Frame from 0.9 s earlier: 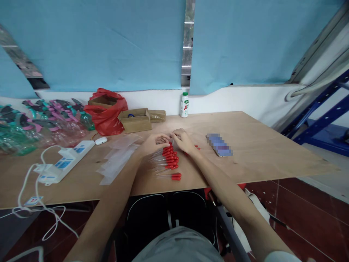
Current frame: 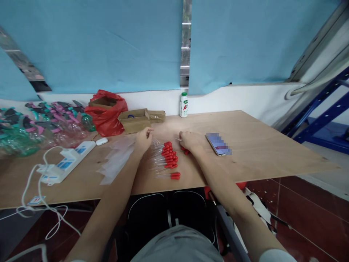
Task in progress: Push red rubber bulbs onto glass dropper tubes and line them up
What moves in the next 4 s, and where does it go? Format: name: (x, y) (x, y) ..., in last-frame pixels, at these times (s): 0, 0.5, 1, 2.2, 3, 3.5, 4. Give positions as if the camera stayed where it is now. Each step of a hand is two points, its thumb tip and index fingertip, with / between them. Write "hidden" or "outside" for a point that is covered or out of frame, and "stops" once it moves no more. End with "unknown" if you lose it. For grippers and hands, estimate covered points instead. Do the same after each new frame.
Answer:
clear glass dropper tube: hidden hidden hidden (146, 130) (163, 135) stops
red rubber bulb: hidden hidden hidden (185, 144) (169, 134) stops
left hand: (151, 133)/(154, 131) (165, 135)/(167, 130) (157, 131)/(160, 132) (147, 127)/(150, 130) (164, 135)/(168, 135) stops
right hand: (182, 140)/(181, 139) (172, 137)/(168, 135) (184, 136)/(184, 137) (183, 148)/(184, 145) (169, 135)/(172, 133) (169, 135)/(169, 134) (169, 137)/(169, 137)

